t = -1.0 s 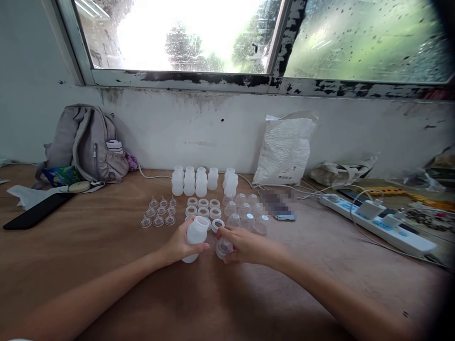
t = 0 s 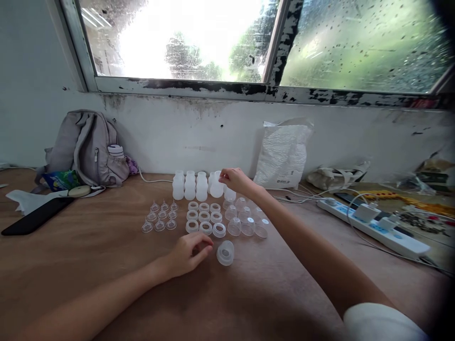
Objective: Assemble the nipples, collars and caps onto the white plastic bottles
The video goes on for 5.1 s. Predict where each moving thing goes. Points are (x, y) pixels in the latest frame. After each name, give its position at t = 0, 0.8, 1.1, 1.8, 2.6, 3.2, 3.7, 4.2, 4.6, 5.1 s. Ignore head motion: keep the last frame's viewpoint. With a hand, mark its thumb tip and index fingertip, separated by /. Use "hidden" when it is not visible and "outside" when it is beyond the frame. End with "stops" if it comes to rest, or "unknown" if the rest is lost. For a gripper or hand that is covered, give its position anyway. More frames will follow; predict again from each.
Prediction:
clear dome cap: (226, 251) (226, 251) (226, 251) (226, 250) (230, 254) (230, 260) (235, 253) (232, 253) (230, 255) (230, 251)
white screw collar: (225, 257) (225, 257) (225, 257) (216, 249) (219, 257) (218, 261) (221, 254) (219, 251) stops
left hand: (210, 247)/(213, 247) (212, 258)/(217, 258) (213, 259)/(217, 256) (216, 261)/(217, 241) (217, 267)/(219, 249) (218, 274)/(222, 254) (221, 269)/(225, 243) (219, 257)/(221, 244) (217, 264)/(219, 250) (215, 259)/(219, 242)
right hand: (221, 179)/(220, 179) (215, 184)/(216, 181) (216, 192)/(217, 191) (223, 254)/(220, 242) (228, 259)/(222, 246) (231, 265)/(225, 252) (233, 266)/(230, 244) (221, 264)/(221, 245) (221, 268)/(225, 253) (221, 264)/(221, 246)

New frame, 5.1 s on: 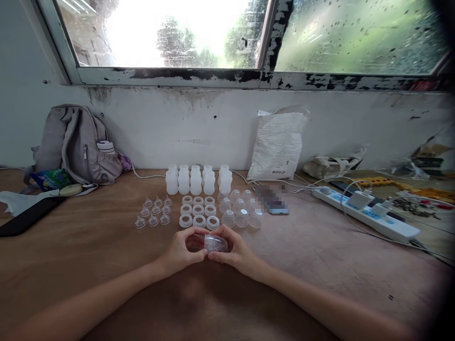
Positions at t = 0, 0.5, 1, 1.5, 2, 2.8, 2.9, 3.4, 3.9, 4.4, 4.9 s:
clear dome cap: (218, 244) (227, 231) (220, 239) (227, 233) (232, 233) stops
white screw collar: (208, 243) (193, 228) (164, 232) (192, 231) (201, 246) (203, 255) (203, 255) (204, 257) stops
clear silicone nipple: hidden (198, 228) (171, 227) (196, 233) (209, 245) (210, 255) (210, 255) (210, 258) stops
left hand: (206, 252)/(210, 235) (197, 236)/(197, 221) (167, 240)/(171, 226) (197, 241)/(194, 226) (203, 258)/(201, 240) (206, 271)/(205, 248) (206, 271)/(206, 248) (206, 273)/(207, 250) stops
right hand: (211, 257)/(212, 239) (219, 242)/(221, 227) (216, 250)/(215, 232) (228, 237)/(225, 225) (222, 245)/(219, 241) (213, 262)/(209, 261) (213, 262)/(209, 262) (212, 261)/(212, 259) (213, 261)/(210, 261) (211, 262)/(213, 261) (210, 261)/(217, 252)

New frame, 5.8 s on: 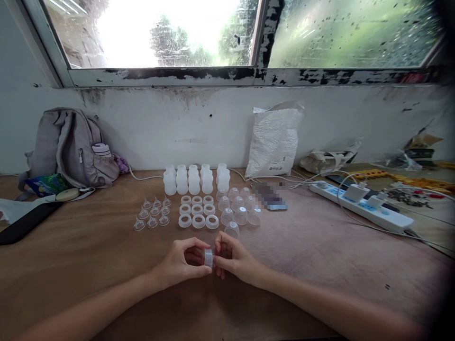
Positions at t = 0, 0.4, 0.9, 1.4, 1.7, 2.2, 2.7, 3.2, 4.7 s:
white screw collar: (208, 258) (205, 250) (206, 252) (206, 247) (206, 245) (204, 256) (184, 237) stops
clear silicone nipple: (213, 259) (207, 251) (208, 253) (201, 246) (197, 246) (178, 243) (132, 232) (128, 236) (131, 237)
left hand: (210, 273)/(210, 251) (205, 250)/(209, 243) (208, 260)/(209, 245) (208, 259)/(210, 238) (207, 259)/(207, 235) (186, 250)/(186, 241) (135, 237)/(136, 232) (132, 238)/(135, 233) (134, 235)/(134, 230)
right hand: (210, 261)/(220, 250) (214, 256)/(212, 247) (212, 256)/(215, 255) (215, 249)/(214, 249) (215, 258)/(210, 241) (208, 268)/(200, 250) (190, 245)/(184, 242) (190, 244)/(184, 242) (230, 233)/(221, 229)

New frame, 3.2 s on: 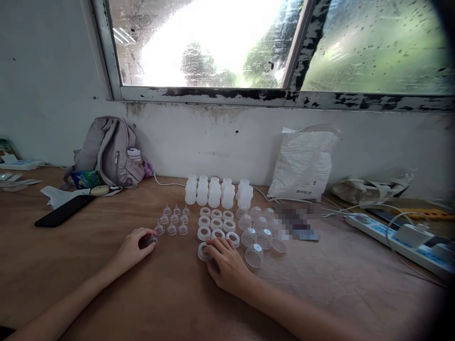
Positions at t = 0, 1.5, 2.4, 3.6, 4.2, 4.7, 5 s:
left hand: (155, 242)/(157, 237) (157, 239)/(156, 235) (212, 255)/(218, 253) (199, 218)/(199, 218) (210, 255)/(212, 248) (186, 229)/(184, 220) (189, 233)/(191, 228)
right hand: (211, 260)/(205, 256) (256, 257)/(246, 250) (256, 257)/(248, 251) (255, 259)/(246, 251) (249, 294)/(236, 287) (204, 263)/(204, 257) (207, 266)/(207, 259)

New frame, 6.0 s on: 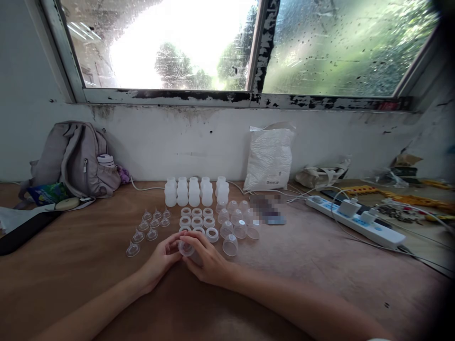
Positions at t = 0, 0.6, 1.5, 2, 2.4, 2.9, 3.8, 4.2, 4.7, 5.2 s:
left hand: (187, 251)/(189, 231) (190, 255)/(194, 237) (183, 249)/(189, 233) (185, 245)/(186, 240) (186, 247)/(184, 245) stops
right hand: (188, 259)/(180, 239) (187, 259)/(184, 237) (189, 256)/(183, 236) (189, 241)/(189, 242) (191, 236)/(189, 235) (188, 245)/(187, 245) (191, 254)/(183, 244) (193, 253)/(188, 244) stops

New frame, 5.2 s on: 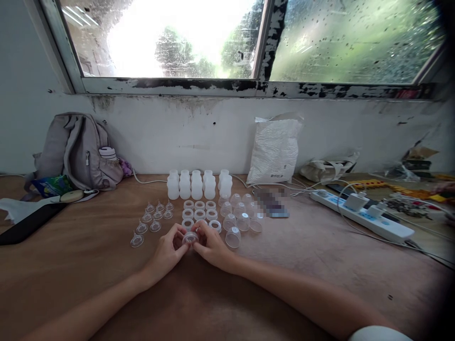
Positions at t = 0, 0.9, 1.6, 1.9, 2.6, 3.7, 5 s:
white screw collar: (190, 239) (189, 242) (192, 236) (189, 233) (204, 205) (206, 208) (202, 228)
clear silicone nipple: (190, 241) (189, 245) (192, 230) (190, 230) (202, 200) (207, 204) (202, 221)
white plastic bottle: (173, 187) (173, 187) (173, 187) (173, 187) (171, 188) (198, 236) (202, 242)
left hand: (190, 241)/(188, 238) (190, 242)/(187, 241) (188, 243)/(185, 231) (189, 238)/(188, 228) (175, 191)/(173, 181) (205, 227)/(205, 217) (212, 259)/(213, 238)
right hand: (196, 244)/(192, 235) (195, 245)/(193, 240) (196, 240)/(195, 222) (193, 241)/(188, 224) (211, 203)/(210, 203) (212, 205)/(209, 203) (198, 246)/(195, 222)

